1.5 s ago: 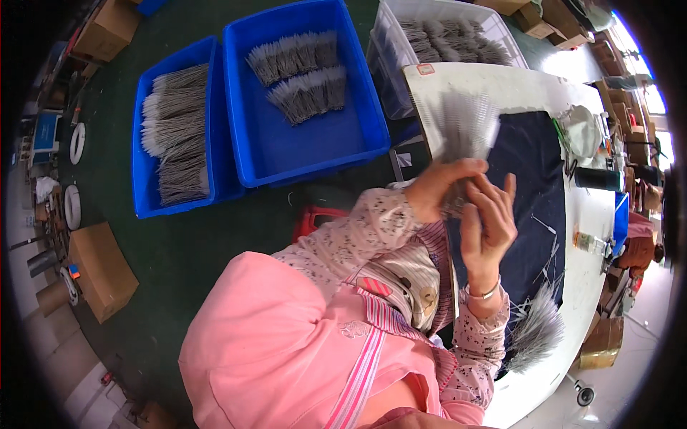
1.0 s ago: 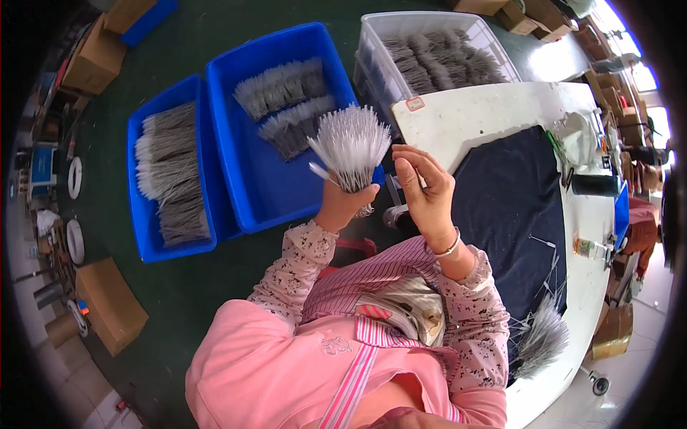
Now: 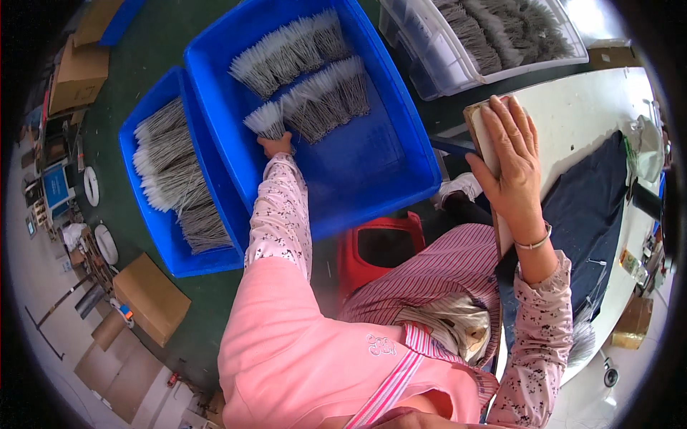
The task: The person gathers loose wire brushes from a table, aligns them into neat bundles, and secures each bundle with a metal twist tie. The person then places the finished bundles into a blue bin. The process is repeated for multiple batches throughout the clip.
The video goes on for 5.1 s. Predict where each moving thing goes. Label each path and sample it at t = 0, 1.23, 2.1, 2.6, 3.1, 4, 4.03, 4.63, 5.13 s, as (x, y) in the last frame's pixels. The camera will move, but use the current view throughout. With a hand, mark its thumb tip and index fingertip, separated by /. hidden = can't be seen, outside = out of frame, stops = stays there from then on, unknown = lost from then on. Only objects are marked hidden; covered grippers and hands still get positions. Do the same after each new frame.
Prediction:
left hand: (289, 134)/(261, 135) (306, 122)/(298, 123) (297, 119)/(293, 122) (304, 83)/(299, 85) (613, 236)/(614, 209) (550, 372)/(553, 378) (549, 370)/(552, 376) (541, 357)/(553, 354) (540, 357)/(551, 354)
right hand: (476, 154)/(485, 107) (477, 152)/(485, 109) (478, 153)/(488, 106) (449, 141)/(462, 100) (518, 256)/(522, 249) (556, 348)/(550, 350) stops

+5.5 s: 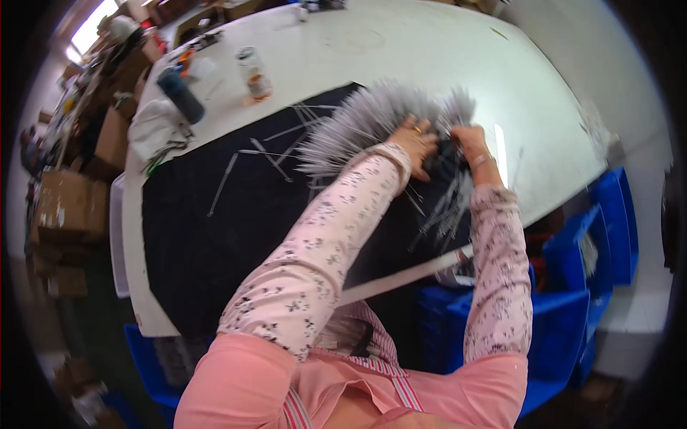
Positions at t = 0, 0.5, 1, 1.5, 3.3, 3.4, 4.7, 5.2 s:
bundle of white-bristled wire brushes: (459, 118) (494, 102) (328, 165) hidden (234, 293) (234, 293) (220, 290) (220, 283)
left hand: (425, 179)/(433, 147) (425, 179)/(434, 144) (372, 190)/(395, 177) (261, 245)/(248, 220) (228, 331)/(222, 317) (221, 333)/(211, 316) (259, 314)/(250, 294) (255, 308)/(241, 284)
right hand: (452, 129)/(455, 135) (488, 113)/(489, 116) (361, 196)/(357, 190) (205, 274)/(208, 246) (235, 300)/(225, 294) (235, 299)/(224, 295) (241, 274)/(237, 247) (237, 279)/(235, 265)

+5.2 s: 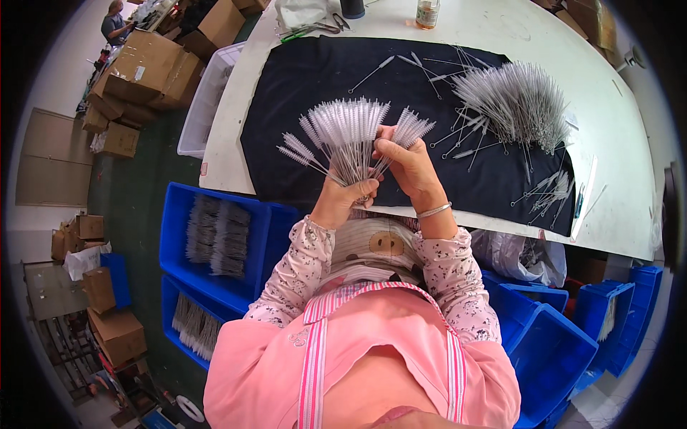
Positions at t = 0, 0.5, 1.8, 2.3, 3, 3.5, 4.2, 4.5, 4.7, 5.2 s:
bundle of white-bristled wire brushes: (352, 145) (357, 147) (367, 141) (369, 142) (367, 138) (362, 138) (370, 138) (375, 139) stops
left hand: (376, 182)/(367, 158) (378, 186)/(370, 159) (383, 182)/(378, 163) (387, 175)/(371, 158) (393, 174)/(372, 156) (383, 174)/(368, 156) (387, 179)/(371, 161) (388, 177)/(371, 162) (397, 178)/(378, 161) (389, 175)/(379, 165)
right hand: (379, 145)/(380, 134) (381, 151)/(377, 134) (393, 155)/(388, 129) (397, 142)/(390, 140) (402, 144)/(391, 136) (457, 107)/(456, 97) (381, 98)/(379, 96) (519, 34)/(510, 32) (558, 102)/(554, 104) (568, 180)/(566, 184)

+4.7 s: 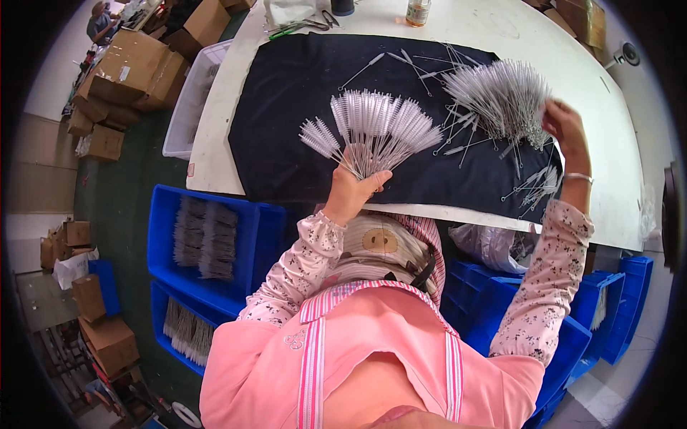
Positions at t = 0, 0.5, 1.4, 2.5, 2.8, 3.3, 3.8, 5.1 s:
bundle of white-bristled wire brushes: (370, 134) (368, 135) (389, 144) (382, 147) (367, 147) (369, 136) (349, 136) (339, 129)
left hand: (389, 176)/(370, 159) (381, 172)/(371, 162) (398, 186)/(383, 163) (391, 190)/(377, 165) (382, 190)/(367, 165) (385, 183)/(368, 165) (368, 178)/(363, 157) (359, 155)/(354, 146)
right hand: (547, 99)/(543, 100) (555, 173)/(553, 177) (411, 88)/(408, 88) (444, 36)/(439, 39) (535, 78)/(538, 87) (576, 170)/(578, 176) (373, 148)/(373, 148) (357, 132)/(357, 131)

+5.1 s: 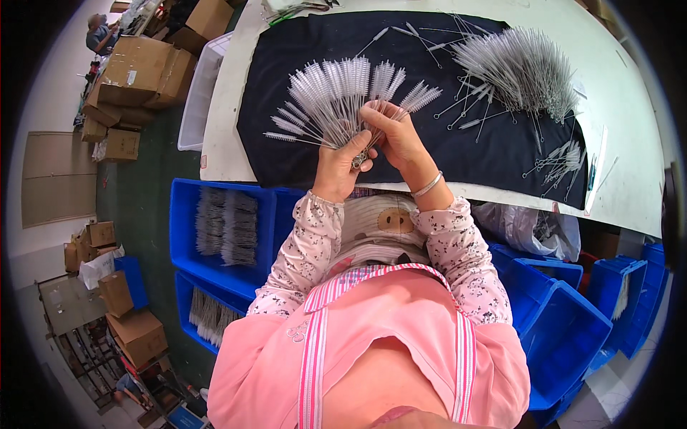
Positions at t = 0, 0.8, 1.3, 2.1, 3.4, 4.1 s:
bundle of white-bristled wire brushes: (346, 107) (365, 105) (361, 103) (390, 87) (359, 103) (366, 102)
left hand: (367, 133)/(363, 124) (384, 130)/(365, 121) (376, 128)/(359, 120) (414, 124)/(393, 108) (371, 131)/(367, 127) (373, 126)/(378, 126)
right hand: (365, 110)/(365, 108) (383, 104)/(379, 100) (453, 63)/(467, 51) (501, 13)/(492, 9) (380, 107)/(377, 101) (387, 112)/(383, 106)

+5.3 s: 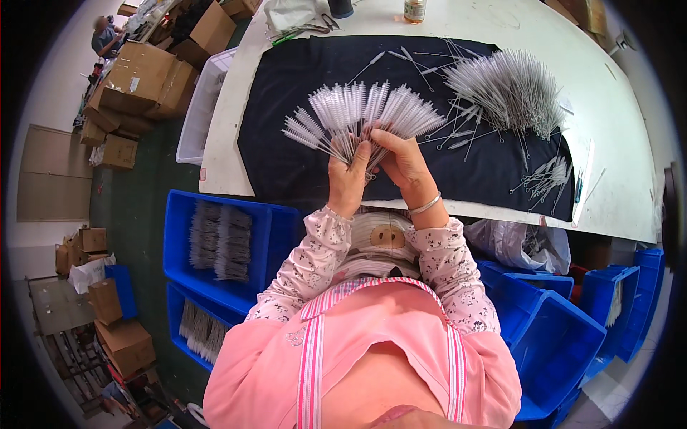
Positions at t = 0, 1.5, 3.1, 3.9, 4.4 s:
bundle of white-bristled wire brushes: (363, 123) (393, 121) (366, 132) (373, 132) (366, 129)
left hand: (363, 140)/(364, 138) (380, 169)/(374, 138) (387, 162)/(389, 158) (392, 162)/(386, 147) (385, 160)/(383, 147)
right hand: (376, 130)/(370, 125) (376, 121)/(367, 124) (390, 131)/(383, 133) (385, 137)/(382, 134) (374, 133)/(367, 134)

